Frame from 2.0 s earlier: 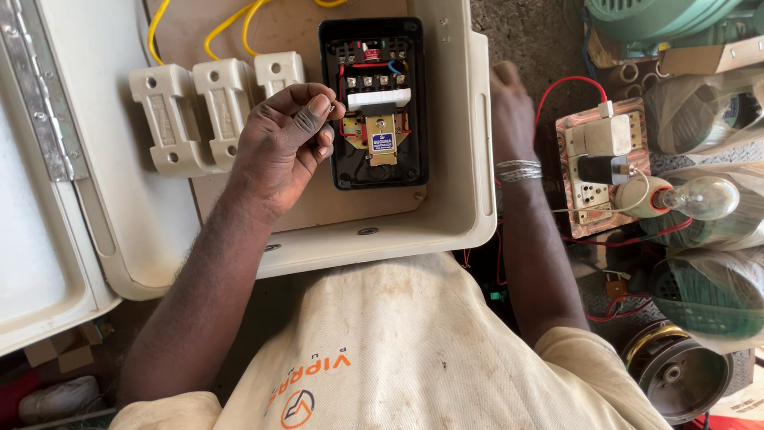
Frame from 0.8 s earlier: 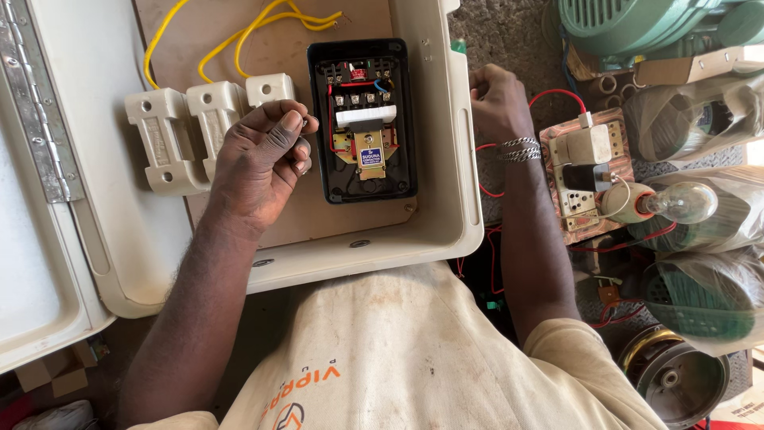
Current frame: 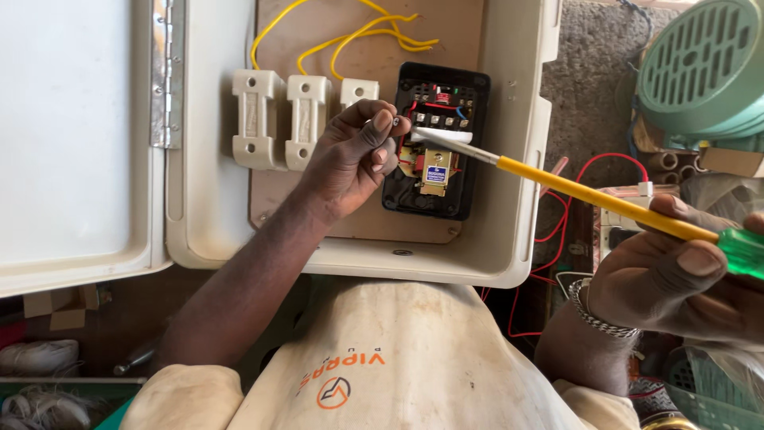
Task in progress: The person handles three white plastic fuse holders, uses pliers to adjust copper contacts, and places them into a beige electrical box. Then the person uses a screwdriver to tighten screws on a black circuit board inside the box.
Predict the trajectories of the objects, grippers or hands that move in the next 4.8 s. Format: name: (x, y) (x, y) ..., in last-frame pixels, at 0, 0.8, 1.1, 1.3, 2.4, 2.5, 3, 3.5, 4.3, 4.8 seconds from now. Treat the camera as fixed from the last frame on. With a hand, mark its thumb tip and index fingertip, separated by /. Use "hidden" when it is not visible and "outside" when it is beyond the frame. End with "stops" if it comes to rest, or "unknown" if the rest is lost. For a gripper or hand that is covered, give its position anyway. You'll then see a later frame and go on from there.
screwdriver with green handle and yellow shaft: (633, 211) (606, 192) (569, 166) (587, 170) (630, 187) (634, 179) (643, 164) (639, 138) (630, 130) (578, 100)
small metal screw: (395, 121) (400, 127) (438, 129) (494, 132) (538, 152) (543, 144) (543, 132) (510, 101) (488, 82) (490, 65)
left hand: (379, 118)/(386, 116) (395, 125)/(395, 122) (435, 160)/(436, 119) (415, 100)/(416, 75) (380, 56)/(386, 48) (379, 56)/(387, 48) (378, 60)/(387, 54) (378, 71)/(384, 73) (461, 64)/(456, 58) (444, 59)/(437, 55)
right hand: (712, 257)/(763, 233) (660, 201)/outside (642, 181)/(682, 178) (655, 187)/(656, 185) (696, 204)/(690, 198) (702, 200)/(697, 199) (712, 184)/(727, 176) (727, 157)/(715, 150) (664, 126)/(735, 142) (565, 96)/(692, 108)

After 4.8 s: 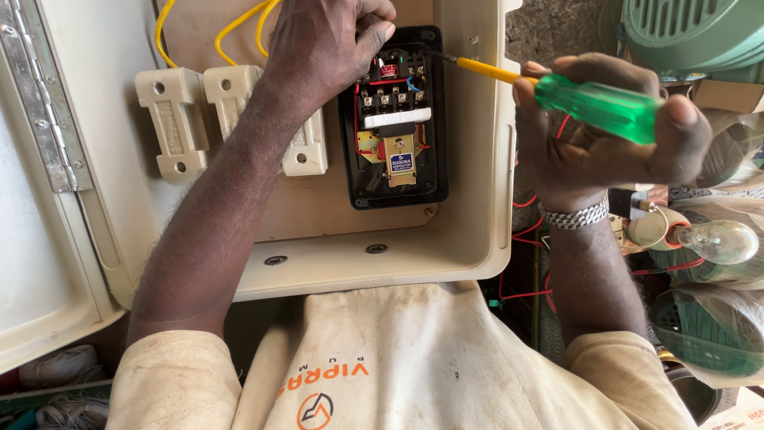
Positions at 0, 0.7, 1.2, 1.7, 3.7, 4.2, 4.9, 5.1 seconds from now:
screwdriver with green handle and yellow shaft: (540, 87) (514, 60) (499, 40) (491, 19) (473, 16) outside outside outside
black contactor unit: (394, 117) (395, 117) (393, 115) (392, 139) stops
left hand: (389, 29)/(381, 24) (365, 30)/(356, 12) (364, 29)/(347, 29) (483, 49)/(452, 2) (481, 32)/outside (481, 63)/(478, 8) (488, 20)/outside (468, 10)/outside
right hand: (527, 76)/(680, 100) (500, 50)/(629, 48) (473, 52)/outside (481, 45)/outside (495, 51)/outside (466, 20)/outside (496, 11)/outside (493, 12)/outside

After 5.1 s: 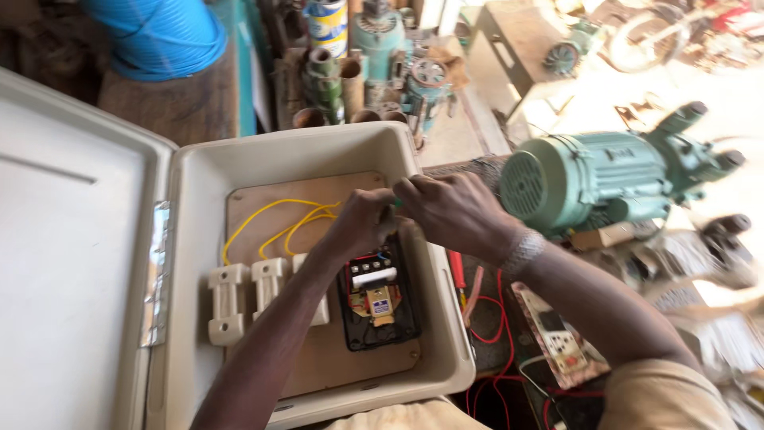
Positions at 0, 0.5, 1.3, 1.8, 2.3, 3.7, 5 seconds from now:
screwdriver with green handle and yellow shaft: (396, 203) (398, 215) (400, 208) (412, 215) (416, 224) (494, 233) (495, 257)
small metal screw: hidden hidden hidden hidden hidden (358, 263) (368, 276)
left hand: (401, 217)/(401, 207) (379, 194)/(351, 172) (346, 419)/(317, 413) (365, 353)/(347, 353) (340, 272)/(333, 258) (357, 270)/(356, 260) (371, 280)/(365, 275)
right hand: (407, 215)/(406, 190) (385, 206)/(410, 186) (391, 194)/(414, 188) (407, 210)/(420, 196) (411, 220)/(431, 185) (547, 220)/(589, 201) (543, 239)/(576, 242)

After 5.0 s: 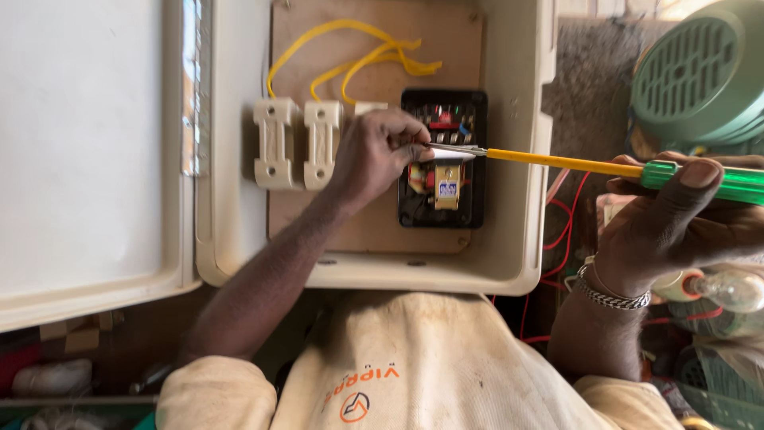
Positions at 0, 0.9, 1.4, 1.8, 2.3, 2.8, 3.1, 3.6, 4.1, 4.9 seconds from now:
screwdriver with green handle and yellow shaft: (609, 168) (518, 203) (520, 199) (574, 198) (607, 198) (593, 200) (593, 203) (593, 207) (596, 212) (584, 204)
small metal screw: (427, 145) hidden hidden (418, 200) (515, 253) (489, 253) (486, 258) (479, 259) (483, 269) (433, 253)
left hand: (430, 150)/(424, 143) (389, 244)/(401, 210) (391, 241)/(400, 209) (409, 201)/(415, 198) (401, 214)/(378, 233) (405, 216)/(392, 232) (408, 216)/(395, 233) (401, 217)/(387, 229) (401, 216)/(386, 228) (404, 179)/(388, 193)
right hand: (709, 169)/(751, 185) (521, 212)/(521, 195) (527, 208)/(524, 198) (659, 180)/(646, 177) (675, 176)/(655, 177) (672, 181)/(648, 172) (672, 180)/(649, 172) (681, 183)/(655, 174) (683, 183)/(657, 181) (687, 182)/(662, 180)

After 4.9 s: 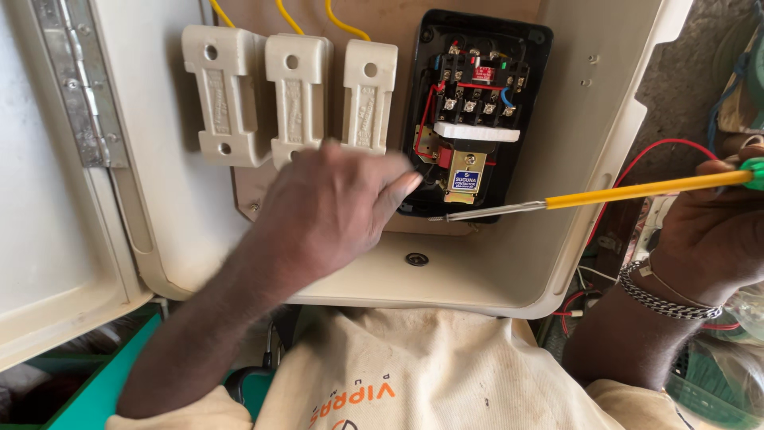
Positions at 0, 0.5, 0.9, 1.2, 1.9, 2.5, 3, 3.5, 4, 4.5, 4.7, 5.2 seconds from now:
screwdriver with green handle and yellow shaft: (633, 192) (624, 180) (573, 186) (599, 208) (636, 257) (657, 243) (666, 216) (661, 223) (610, 261) (541, 226) (537, 223) (528, 222)
small metal screw: (436, 219) (436, 199) hidden hidden hidden (464, 219) (459, 158) (462, 176) hidden hidden hidden hidden
left hand: (412, 185)/(388, 195) (449, 163)/(446, 158) (444, 166)/(440, 159) (438, 180)/(424, 177) (421, 176)/(394, 188) (466, 200)/(465, 194) (439, 167)/(451, 146) (453, 182)/(464, 168) (406, 203)/(413, 188) (389, 257)/(388, 216) stops
right hand: outside/(751, 187) outside/(731, 175) (636, 175)/(632, 152) (715, 216)/(692, 190) outside outside outside outside (651, 283)/(640, 245) (686, 216)/(565, 226) (682, 214)/(577, 229) (680, 210)/(557, 222)

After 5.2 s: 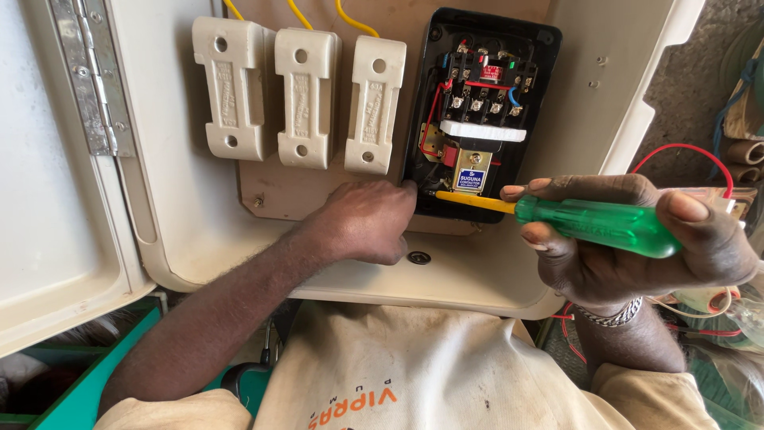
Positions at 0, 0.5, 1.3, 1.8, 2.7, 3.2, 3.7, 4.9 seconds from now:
screwdriver with green handle and yellow shaft: (531, 210) (508, 237) (494, 238) (503, 236) (475, 249) (474, 249) (475, 246) hidden
left hand: (386, 243)/(390, 211) (432, 229)/(444, 185) (455, 257)/(472, 230) (459, 246)/(469, 235) (458, 251)/(471, 251) (456, 252)/(476, 256) (459, 253)/(476, 249) (447, 262)/(457, 252)
right hand: (683, 196)/(559, 211) (633, 251)/(529, 215) (537, 305)/(545, 253) (595, 328)/(615, 252) (540, 351)/(534, 279) (537, 349)/(528, 288) (542, 352)/(533, 288) outside/(467, 429)

